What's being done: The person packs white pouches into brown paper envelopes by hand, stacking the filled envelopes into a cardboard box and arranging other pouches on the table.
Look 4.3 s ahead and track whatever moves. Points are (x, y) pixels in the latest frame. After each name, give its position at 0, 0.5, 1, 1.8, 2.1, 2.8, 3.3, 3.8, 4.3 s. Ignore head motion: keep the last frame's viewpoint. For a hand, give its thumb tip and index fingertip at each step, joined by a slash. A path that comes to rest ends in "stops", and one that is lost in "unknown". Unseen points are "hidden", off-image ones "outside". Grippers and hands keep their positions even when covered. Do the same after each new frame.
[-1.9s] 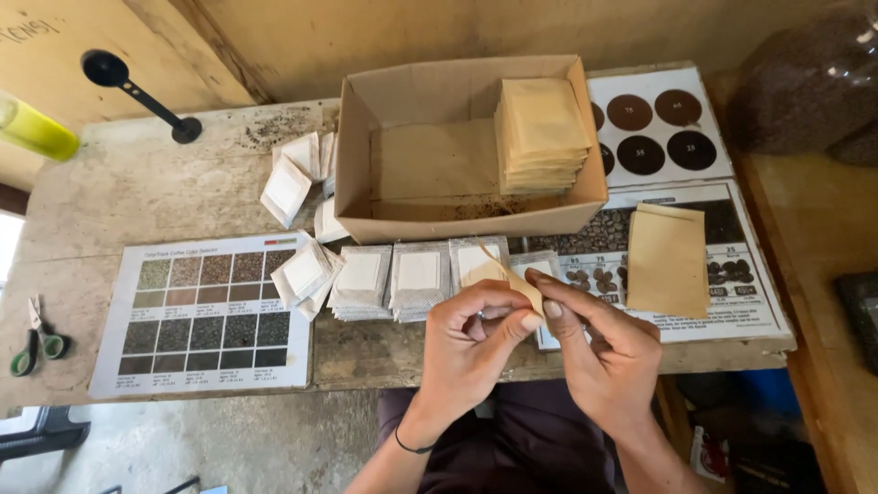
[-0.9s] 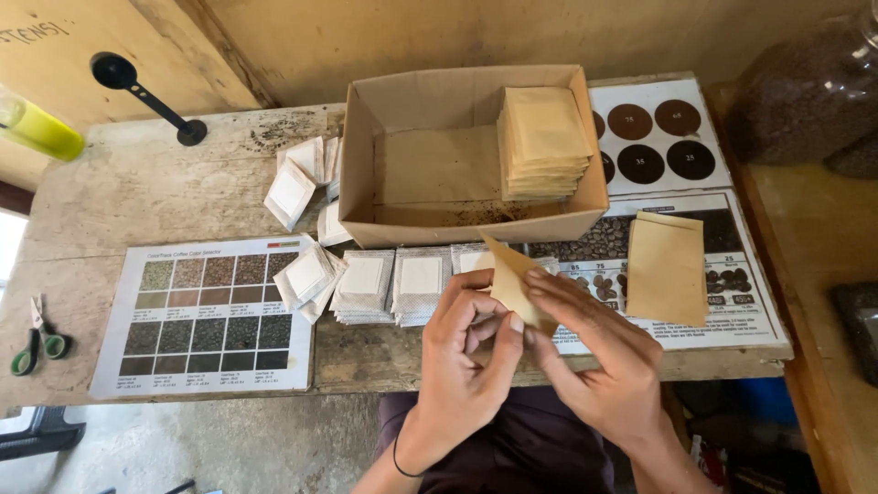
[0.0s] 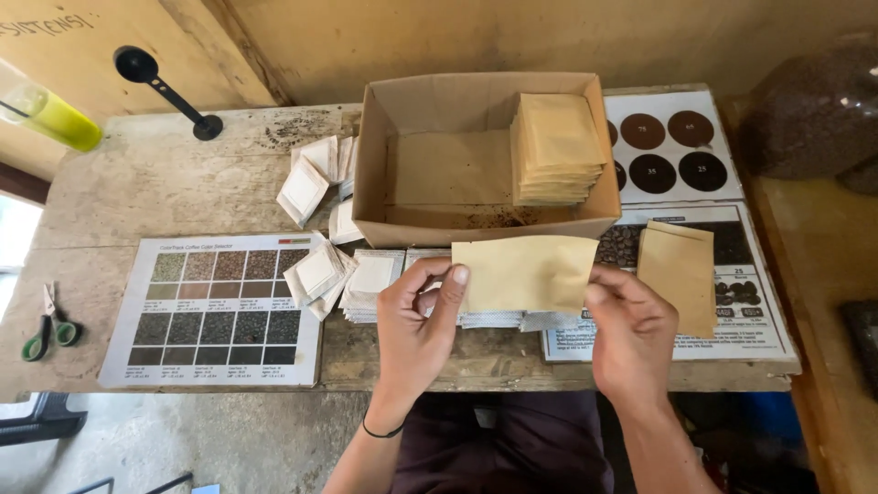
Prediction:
brown paper envelope: (524, 273) (512, 269) (519, 269) (524, 261) (468, 248) (480, 238) (473, 222) (474, 217) (467, 213)
left hand: (461, 273)/(466, 281) (440, 264)/(454, 268) (444, 260)/(462, 260) (425, 231)/(424, 201) (429, 193)/(435, 173) (469, 201)/(456, 182) (460, 188)/(500, 186) (469, 187)/(480, 183) (460, 182)/(473, 178)
right hand: (592, 289)/(582, 271) (560, 285)/(563, 281) (574, 282)/(571, 279) (548, 315)/(552, 290) (463, 336)/(487, 298) (438, 352)/(480, 288) (425, 342)/(468, 267) (558, 301)/(579, 284) (533, 317)/(574, 280)

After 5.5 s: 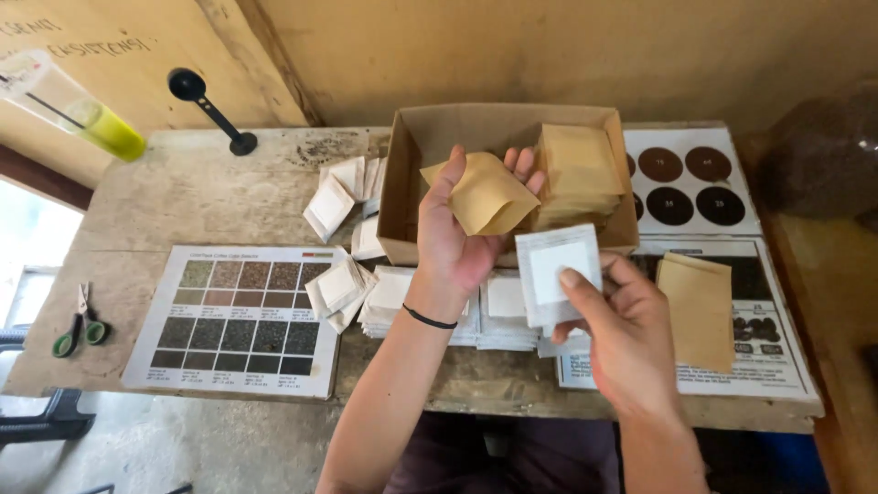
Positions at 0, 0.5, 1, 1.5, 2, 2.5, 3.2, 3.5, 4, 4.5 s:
brown paper envelope: (483, 191) (460, 154) (439, 160) (453, 171) (459, 172) (459, 170) (452, 167) (451, 165) (459, 157) (467, 157)
white filter pouch: (560, 274) (519, 219) (497, 216) (506, 242) (504, 254) (500, 254) (498, 240) (498, 236) (501, 228) (510, 225)
left hand: (460, 150)/(508, 154) (434, 113)/(489, 118) (402, 127)/(402, 116) (427, 138)/(417, 115) (440, 137)/(434, 104) (445, 145)/(439, 99) (450, 150)/(437, 93) (443, 150)/(435, 94) (458, 150)/(503, 121) (454, 146)/(494, 128)
right hand: (567, 277)/(565, 264) (526, 211)/(521, 210) (499, 208)/(492, 207) (516, 207)/(484, 217) (512, 219)/(486, 239) (508, 226)/(485, 241) (500, 247)/(507, 234) (509, 248)/(513, 215) (514, 234)/(521, 217) (520, 231)/(529, 202)

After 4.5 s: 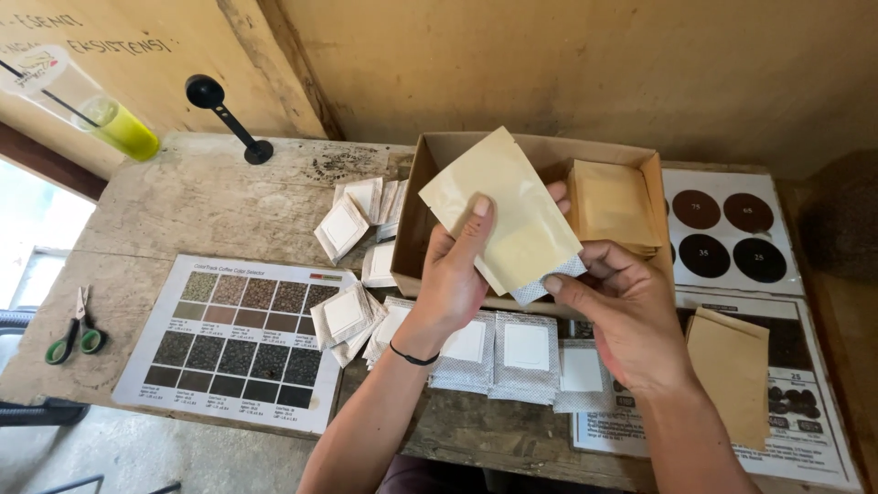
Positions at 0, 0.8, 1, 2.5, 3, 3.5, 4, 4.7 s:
brown paper envelope: (501, 210) (510, 233) (496, 230) (498, 233) (502, 235) (522, 237) (573, 195) (558, 200)
left hand: (489, 201)/(532, 177) (483, 202)/(498, 185) (471, 197)/(466, 169) (480, 201)/(478, 171) (486, 205)/(483, 174) (538, 204)/(561, 198) (571, 260)/(572, 273) (569, 268)/(577, 248)
right hand: (549, 287)/(561, 256) (560, 263)/(544, 264) (545, 266)/(533, 269) (529, 268)/(533, 276) (528, 269)/(537, 278) (550, 279)/(551, 275) (596, 247)/(596, 264) (589, 253)/(603, 280)

